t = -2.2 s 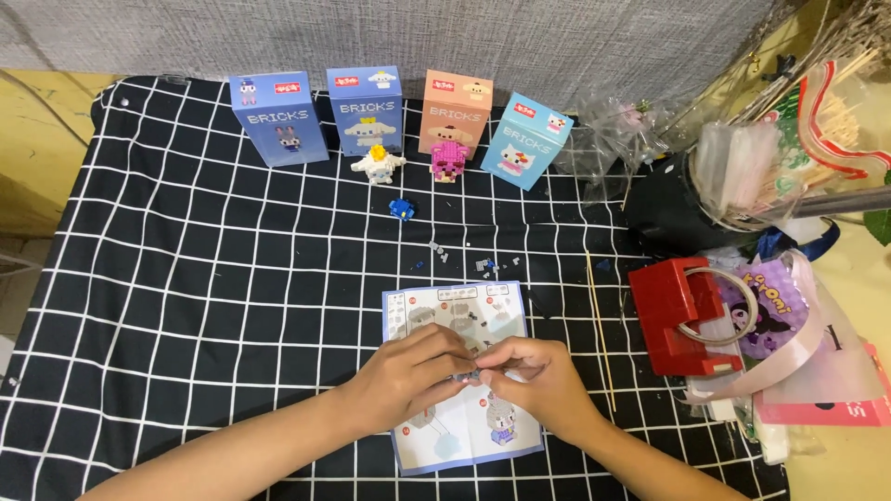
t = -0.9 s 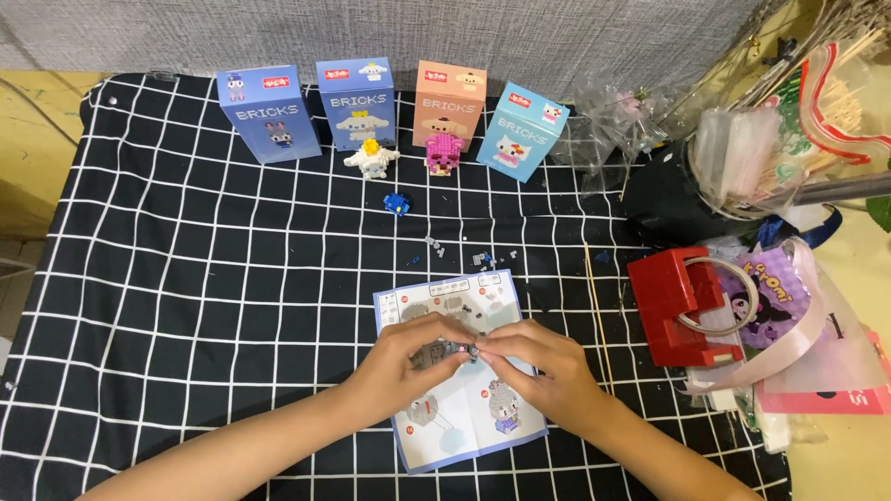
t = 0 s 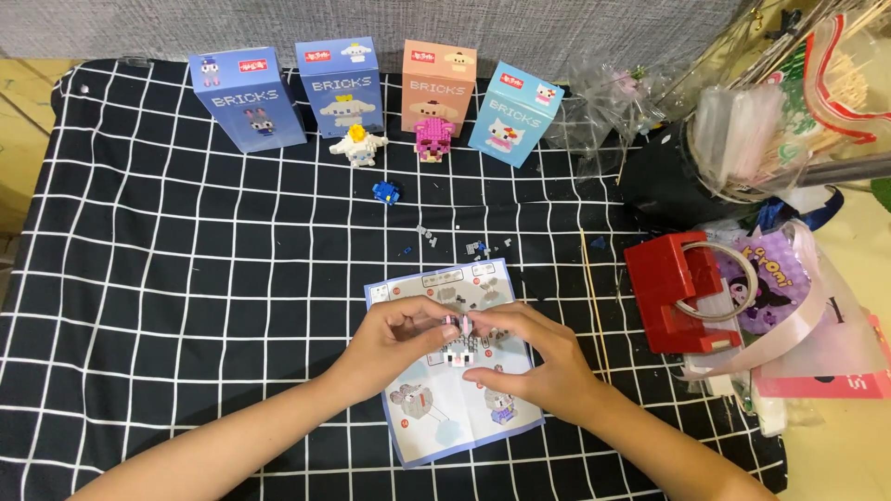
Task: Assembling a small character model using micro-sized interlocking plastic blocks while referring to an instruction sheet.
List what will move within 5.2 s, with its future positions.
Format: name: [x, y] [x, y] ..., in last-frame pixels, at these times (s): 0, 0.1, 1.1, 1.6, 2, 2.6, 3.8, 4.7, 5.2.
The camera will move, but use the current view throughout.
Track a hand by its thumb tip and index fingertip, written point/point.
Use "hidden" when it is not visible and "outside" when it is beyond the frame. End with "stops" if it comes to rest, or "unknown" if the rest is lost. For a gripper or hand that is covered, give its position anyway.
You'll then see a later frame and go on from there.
gray micro-block bunny head: [458, 344] [461, 346] [469, 338] [434, 313] [440, 316] [428, 323] [436, 328] [439, 323] [448, 349]
left hand: [456, 333]/[464, 326] [456, 333]/[464, 328] [454, 337]/[472, 310] [443, 323]/[450, 301] [445, 333]/[456, 311] [445, 345]/[447, 311] [451, 336]/[459, 318] [443, 349]/[452, 279] [444, 354]/[468, 328]
right hand: [468, 382]/[471, 315] [467, 378]/[473, 316] [471, 361]/[483, 310] [506, 334]/[492, 312] [493, 337]/[481, 319] [488, 339]/[480, 330] [495, 318]/[486, 310] [524, 325]/[522, 323] [504, 340]/[502, 334]

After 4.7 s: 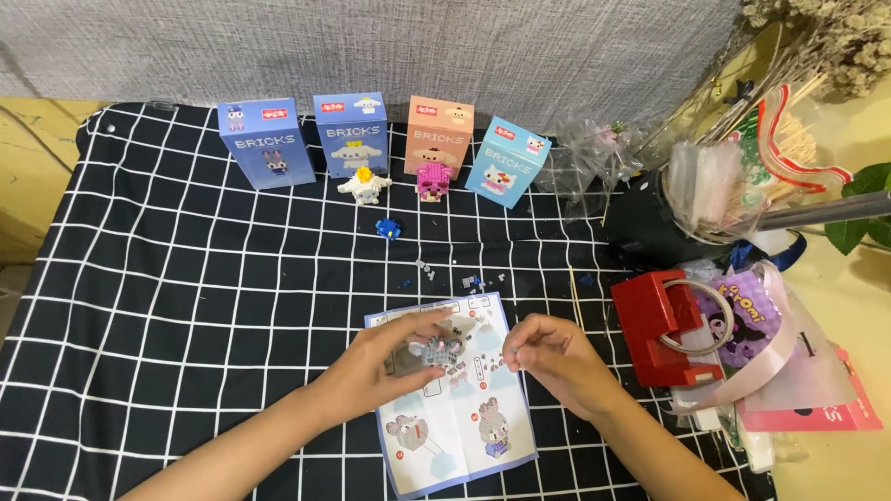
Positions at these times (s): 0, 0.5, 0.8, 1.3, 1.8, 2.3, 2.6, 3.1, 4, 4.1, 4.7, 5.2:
gray micro-block bunny head: [436, 352] [444, 378] [447, 382] [448, 382] [447, 379] [447, 380] [449, 382] [448, 384] [409, 340] [420, 341] [438, 368] [441, 375]
left hand: [439, 378]/[449, 310] [440, 382]/[463, 357] [444, 379]/[470, 371] [446, 379]/[474, 369] [446, 378]/[473, 366] [443, 372]/[469, 368] [443, 375]/[470, 373] [441, 380]/[463, 379] [399, 317]/[436, 326] [408, 327]/[445, 326] [442, 380]/[465, 347] [444, 384]/[472, 353]
right hand: [516, 355]/[515, 353] [497, 369]/[496, 364] [477, 386]/[473, 378] [476, 386]/[472, 378] [475, 385]/[475, 377] [475, 384]/[476, 376] [472, 388]/[476, 374] [473, 388]/[469, 377] [474, 351]/[468, 338] [474, 356]/[469, 345] [488, 374]/[476, 358] [501, 363]/[496, 362]

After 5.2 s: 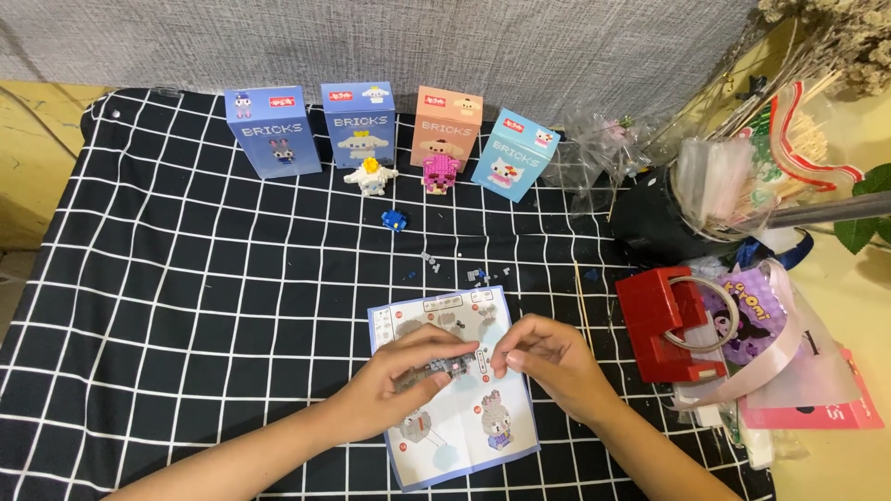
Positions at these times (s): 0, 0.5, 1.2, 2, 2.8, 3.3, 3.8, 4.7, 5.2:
gray micro-block bunny head: [447, 367] [447, 384] [456, 405] [456, 406] [452, 398] [448, 398] [452, 388] [424, 332] [431, 345]
left hand: [449, 376]/[478, 346] [442, 372]/[464, 382] [460, 393]/[468, 401] [460, 392]/[468, 400] [461, 395]/[465, 401] [462, 403]/[467, 391] [460, 395]/[464, 390] [414, 321]/[421, 310] [434, 354]/[441, 338]
right hand: [506, 356]/[501, 355] [521, 353]/[519, 349] [486, 382]/[482, 378] [476, 398]/[475, 388] [475, 399]/[472, 391] [472, 402]/[468, 389] [475, 390]/[475, 377] [466, 341]/[460, 326] [483, 341]/[481, 333]

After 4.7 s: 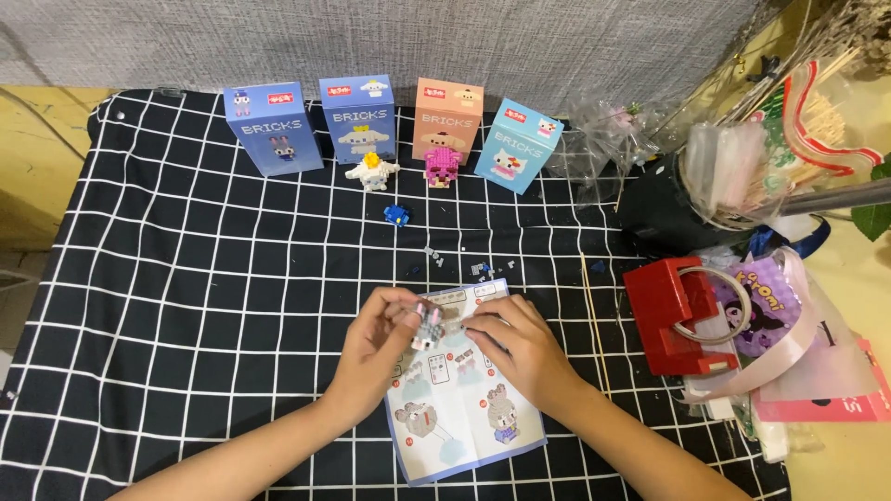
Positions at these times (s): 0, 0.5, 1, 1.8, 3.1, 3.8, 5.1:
gray micro-block bunny head: [426, 327] [433, 341] [438, 346] [416, 338] [454, 388] [462, 400] [457, 388]
left hand: [416, 317]/[423, 306] [436, 350]/[442, 334] [433, 334]/[441, 330] [421, 311]/[438, 327] [454, 391]/[471, 387] [452, 408]/[467, 396] [460, 394]/[471, 388]
right hand: [469, 335]/[464, 321] [487, 336]/[484, 328] [493, 337]/[488, 324] [506, 333]/[500, 319] [476, 405]/[491, 365] [478, 417]/[489, 389] [480, 411]/[504, 354]

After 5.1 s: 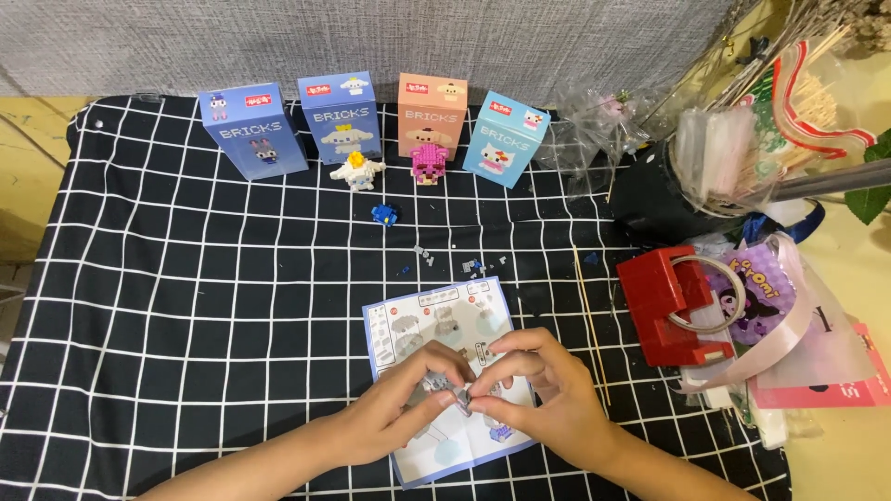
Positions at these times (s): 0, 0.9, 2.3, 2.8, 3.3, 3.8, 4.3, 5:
gray micro-block bunny head: [447, 390] [456, 408] [460, 388] [459, 388] [458, 380] [450, 369] [447, 366] [442, 365]
left hand: [450, 395]/[462, 388] [447, 419]/[459, 406] [457, 397]/[459, 356] [468, 423]/[455, 356] [468, 409]/[453, 353] [450, 378]/[455, 359] [448, 384]/[450, 365] [450, 393]/[440, 365]
right hand: [472, 412]/[493, 353] [469, 424]/[486, 376] [466, 424]/[466, 356] [472, 418]/[464, 353] [473, 402]/[463, 348] [466, 377]/[463, 363] [458, 376]/[455, 360] [492, 353]/[478, 337]

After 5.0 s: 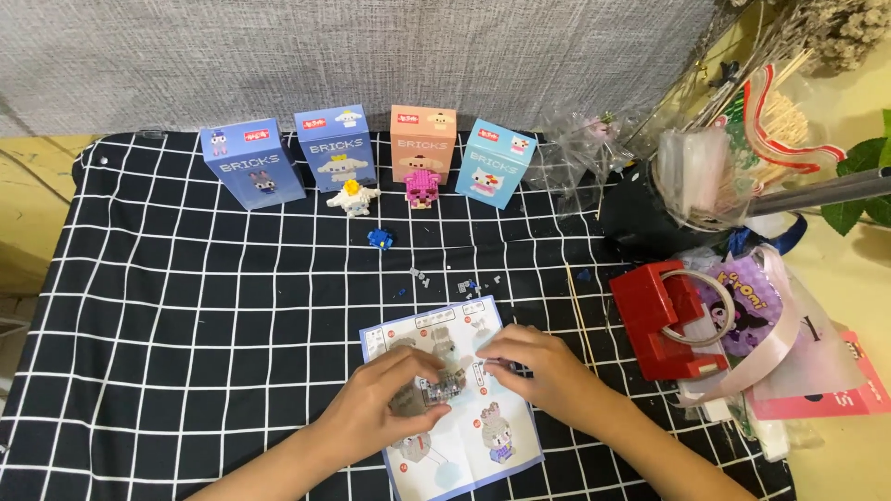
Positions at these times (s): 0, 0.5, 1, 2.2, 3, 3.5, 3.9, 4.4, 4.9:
gray micro-block bunny head: [439, 387] [433, 392] [438, 392] [441, 389] [441, 380] [453, 397] [453, 397] [449, 393] [452, 400]
left hand: [447, 416]/[436, 387] [446, 410]/[440, 389] [446, 412]/[443, 384] [447, 412]/[448, 384] [445, 387]/[446, 371] [452, 404]/[448, 390] stops
right hand: [488, 373]/[474, 357] [487, 378]/[477, 370] [488, 381]/[484, 379] [467, 385]/[459, 372] [457, 418]/[451, 352] [456, 432]/[461, 371] [454, 430]/[457, 371] [456, 421]/[453, 361] [457, 427]/[456, 370]

